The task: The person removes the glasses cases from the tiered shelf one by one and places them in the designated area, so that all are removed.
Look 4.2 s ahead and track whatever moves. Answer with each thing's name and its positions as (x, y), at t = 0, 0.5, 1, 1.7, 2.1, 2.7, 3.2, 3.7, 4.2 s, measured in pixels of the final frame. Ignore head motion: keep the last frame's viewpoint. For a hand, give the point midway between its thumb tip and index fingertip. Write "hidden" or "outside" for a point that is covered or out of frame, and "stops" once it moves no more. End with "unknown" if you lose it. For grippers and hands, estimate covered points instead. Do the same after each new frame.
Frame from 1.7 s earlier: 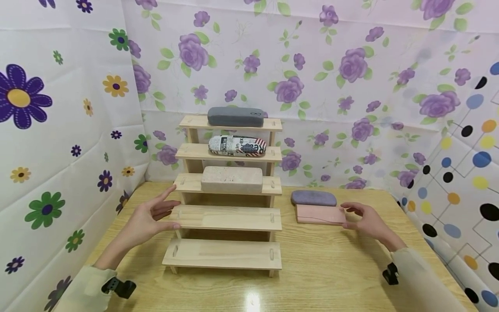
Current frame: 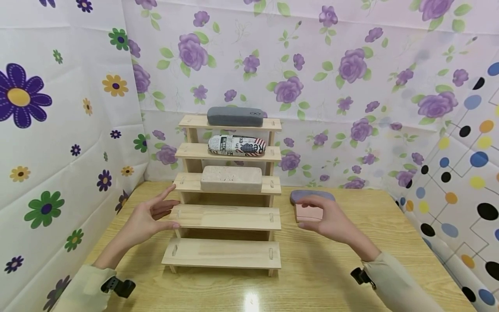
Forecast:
right hand: (292, 211) (277, 196) (259, 182) (250, 177) (253, 179) stops

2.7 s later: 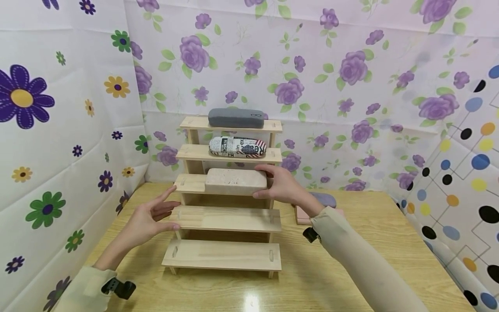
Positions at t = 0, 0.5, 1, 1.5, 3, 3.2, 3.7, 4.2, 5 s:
beige rectangular glasses case: (235, 181) (236, 181) (236, 181) (237, 183) (251, 192) (255, 195) (267, 204) (283, 211) (308, 217)
right hand: (250, 181) (250, 181) (250, 181) (252, 183) (267, 192) (271, 194) (283, 202) (297, 210) (322, 216)

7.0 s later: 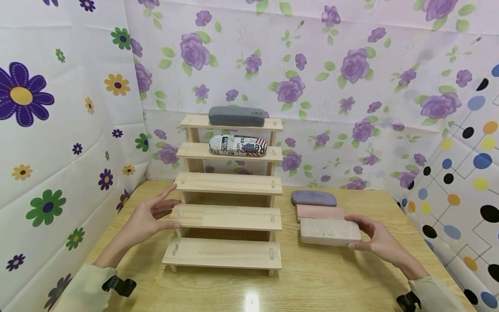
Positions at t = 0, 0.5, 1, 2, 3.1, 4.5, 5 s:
right hand: (339, 227) (337, 227) (336, 227) (336, 229) (335, 227) (326, 220) (306, 207)

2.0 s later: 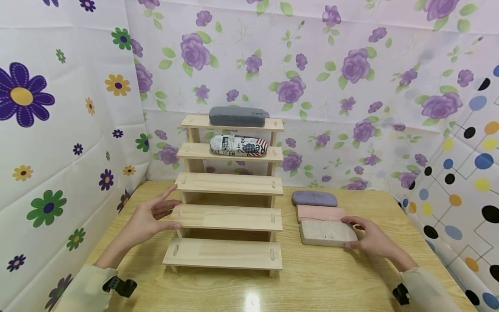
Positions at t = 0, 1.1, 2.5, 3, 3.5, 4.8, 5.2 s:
right hand: (336, 229) (336, 228) (326, 220) (307, 208) (285, 183) (255, 147) (253, 147)

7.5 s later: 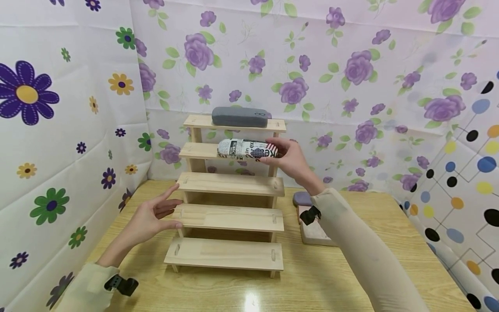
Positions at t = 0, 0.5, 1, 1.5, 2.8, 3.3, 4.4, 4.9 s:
newspaper-print glasses case with flag: (248, 149) (252, 152) (258, 160) (272, 173) (316, 210) (336, 227) (338, 255) (336, 256)
right hand: (260, 150) (265, 153) (272, 161) (285, 175) (329, 209) (348, 225) (348, 250) (345, 252)

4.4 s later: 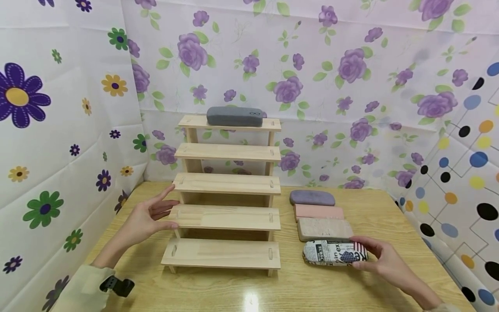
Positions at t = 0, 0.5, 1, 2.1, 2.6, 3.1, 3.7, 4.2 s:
right hand: (344, 247) (341, 249) (340, 252) (340, 250) (341, 250) (339, 236) (316, 207) (297, 181)

